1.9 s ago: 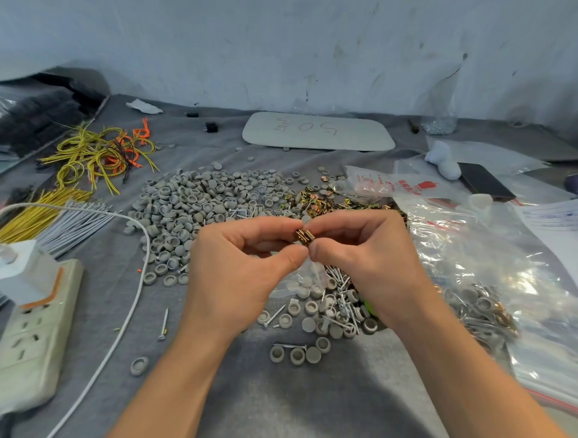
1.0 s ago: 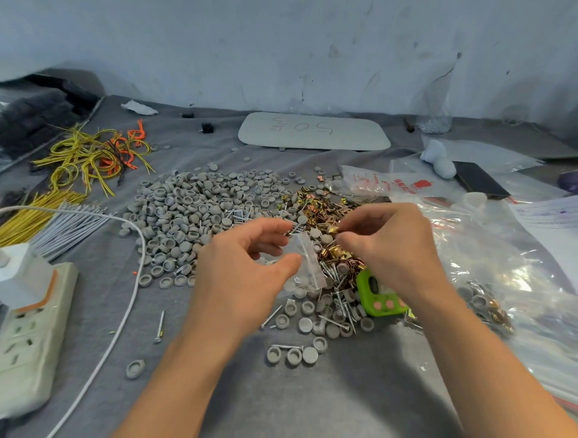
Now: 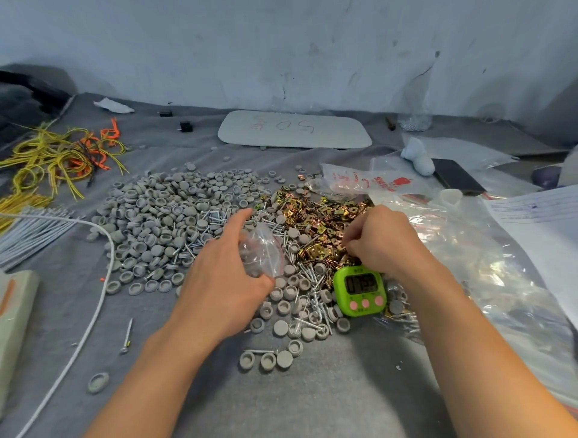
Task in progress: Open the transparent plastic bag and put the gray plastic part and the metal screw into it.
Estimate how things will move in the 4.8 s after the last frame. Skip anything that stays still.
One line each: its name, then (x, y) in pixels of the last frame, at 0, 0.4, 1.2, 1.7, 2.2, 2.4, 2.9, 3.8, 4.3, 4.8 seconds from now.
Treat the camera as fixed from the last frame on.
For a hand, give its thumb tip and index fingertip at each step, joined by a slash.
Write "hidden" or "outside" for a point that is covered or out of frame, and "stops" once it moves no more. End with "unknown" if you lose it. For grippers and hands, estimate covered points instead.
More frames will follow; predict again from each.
small clear zip bag: (262, 253) (261, 253) (241, 244) (257, 287) stops
brass metal clip: hidden (320, 230) (293, 225) (286, 236) (283, 240) (280, 242) (276, 246) (280, 244) (281, 238) (279, 243)
left hand: (269, 282)/(251, 205) (271, 281)/(255, 208) (292, 247)/(278, 197) (283, 247)/(277, 220) (276, 247)/(281, 222) (278, 252)/(279, 221) (280, 255)/(283, 231) (289, 252)/(282, 233) (277, 249)/(279, 232) (284, 247)/(282, 222)
right hand: (351, 242)/(341, 246) (320, 249)/(309, 222) (298, 223)/(281, 222) (290, 236)/(282, 230) (287, 244)/(279, 226) (281, 251)/(275, 230) (277, 256)/(274, 231) (286, 243)/(273, 250) (279, 249)/(282, 250) (279, 250)/(277, 245)

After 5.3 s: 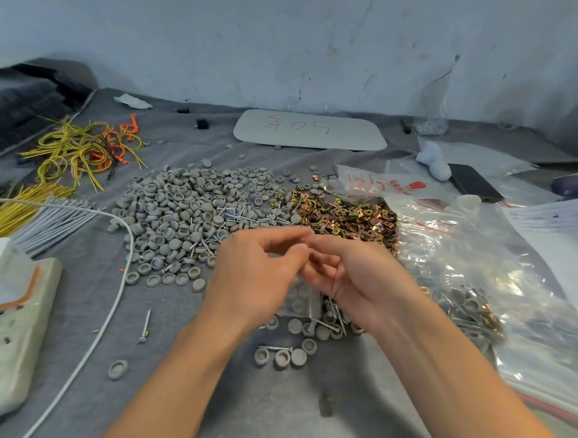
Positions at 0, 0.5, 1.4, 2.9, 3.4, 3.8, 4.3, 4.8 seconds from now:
small clear zip bag: (300, 297) (292, 282) (303, 299) (272, 254) (270, 257) (269, 256) (211, 281) (211, 281)
green digital timer: (358, 305) (358, 305) hidden (422, 244) (434, 251) (445, 257) stops
brass metal clip: (326, 404) (326, 404) (358, 291) hidden hidden hidden hidden hidden
brass metal clip: hidden hidden hidden hidden hidden hidden (349, 268) (332, 260)
left hand: (306, 246)/(315, 224) (301, 333)/(300, 231) (317, 337)/(320, 262) (290, 273)/(274, 226) (285, 283)/(275, 225) (281, 289)/(272, 225) (352, 290)/(349, 255) (324, 265)/(342, 259)
right hand: (303, 248)/(295, 247) (309, 363)/(319, 355) (333, 306)/(329, 311) (426, 266)/(414, 223) (406, 275)/(374, 252) (390, 293)/(370, 286) (346, 268)/(344, 257) (333, 266)/(331, 254)

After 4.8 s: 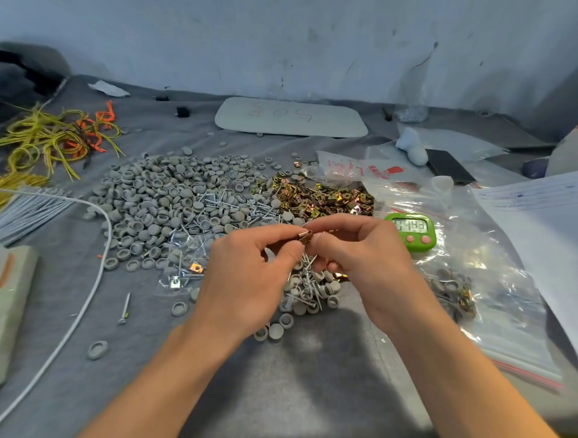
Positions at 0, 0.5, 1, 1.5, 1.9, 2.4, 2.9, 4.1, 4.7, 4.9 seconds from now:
small clear zip bag: (188, 264) (188, 264) (188, 264) (188, 264) (188, 264) (188, 264) (188, 264) (188, 264) (234, 250) (230, 247)
brass metal clip: (305, 237) (303, 246) (322, 260) (333, 254) (327, 240) (318, 235) (307, 235) (281, 225) (291, 231) hidden
left hand: (298, 242)/(314, 234) (300, 243)/(305, 233) (326, 270)/(339, 257) (333, 260)/(338, 244) (324, 248)/(332, 223) (315, 246)/(327, 229) (301, 228)/(307, 233) (249, 228)/(248, 197) (276, 280)/(264, 202) (272, 263)/(259, 197)
right hand: (307, 243)/(305, 231) (310, 255)/(306, 256) (323, 257)/(320, 271) (337, 254)/(338, 268) (333, 244)/(330, 252) (323, 244)/(320, 243) (305, 247)/(305, 247) (286, 215)/(265, 236) (295, 217)/(289, 237) (290, 224)/(286, 235)

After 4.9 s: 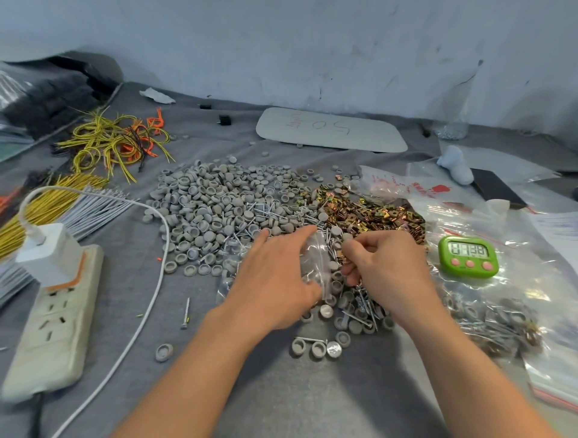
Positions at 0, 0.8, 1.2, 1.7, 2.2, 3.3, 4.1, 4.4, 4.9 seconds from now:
small clear zip bag: (311, 266) (221, 270) (278, 241) (285, 245) (252, 217) (329, 261) (345, 288) stops
left hand: (326, 279)/(316, 212) (295, 284)/(300, 204) (263, 283)/(298, 193) (309, 269)/(304, 232) (253, 181)/(250, 183) (341, 277)/(335, 220) (344, 254)/(351, 230) (348, 241)/(345, 227) (337, 248)/(338, 236)
right hand: (345, 240)/(340, 251) (306, 286)/(256, 244) (272, 257)/(264, 237) (293, 259)/(272, 241) (365, 247)/(350, 245) (378, 263)/(375, 258) (396, 243)/(392, 230) (386, 285)/(367, 276) (390, 279)/(367, 278)

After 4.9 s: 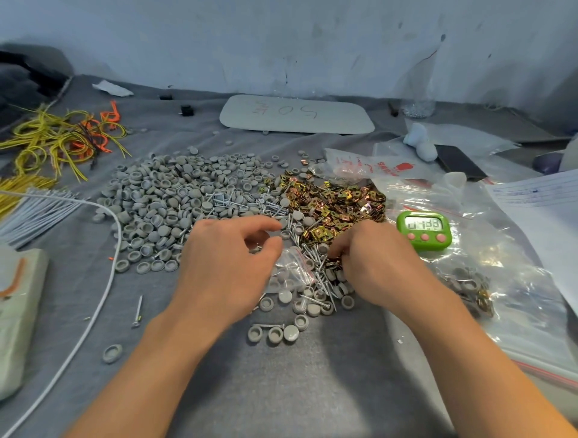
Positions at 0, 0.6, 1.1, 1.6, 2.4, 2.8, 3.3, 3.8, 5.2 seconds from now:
small clear zip bag: (289, 270) (289, 270) (285, 270) (273, 256) (227, 249) (228, 253) (230, 266) (233, 268) (257, 203)
left hand: (285, 230)/(289, 218) (281, 238)/(285, 227) (304, 305)/(288, 214) (294, 282)/(286, 208) (211, 207)/(219, 205) (210, 202)/(212, 210) (235, 223)/(234, 219) (232, 228)/(230, 229) (240, 256)/(243, 237)
right hand: (349, 259)/(328, 260) (332, 246)/(326, 242) (329, 232)/(316, 232) (266, 247)/(261, 246) (260, 214)/(262, 221) (258, 213)/(256, 220) (238, 223)/(229, 223) (243, 225)/(240, 229) (278, 217)/(271, 217)

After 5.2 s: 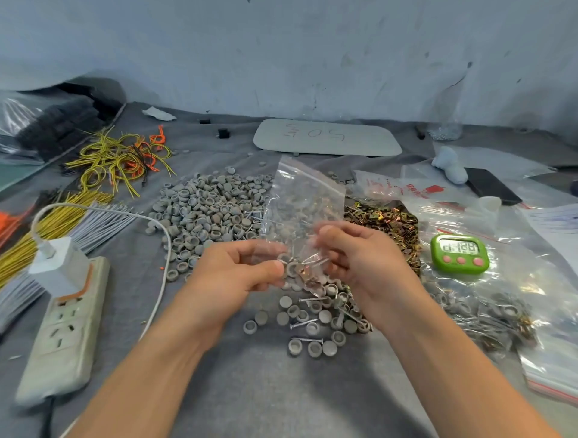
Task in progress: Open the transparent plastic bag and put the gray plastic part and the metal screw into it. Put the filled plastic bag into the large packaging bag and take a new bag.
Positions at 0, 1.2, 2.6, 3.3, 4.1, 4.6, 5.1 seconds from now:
small clear zip bag: (302, 221) (330, 239) (483, 267) (534, 271) (519, 279) (563, 288) (563, 288)
green digital timer: (460, 254) (460, 254) (460, 254) (446, 240) (449, 241) (470, 251) (473, 251)
left hand: (282, 270)/(285, 252) (302, 249)/(311, 246) (443, 290)/(441, 278) (452, 267)/(426, 199) (460, 252)/(436, 211) (472, 277)/(463, 233) (467, 285)/(466, 239)
right hand: (318, 235)/(312, 234) (332, 262)/(333, 254) (487, 285)/(489, 261) (539, 297)/(536, 260) (544, 325)/(528, 281) outside (539, 291)/outside

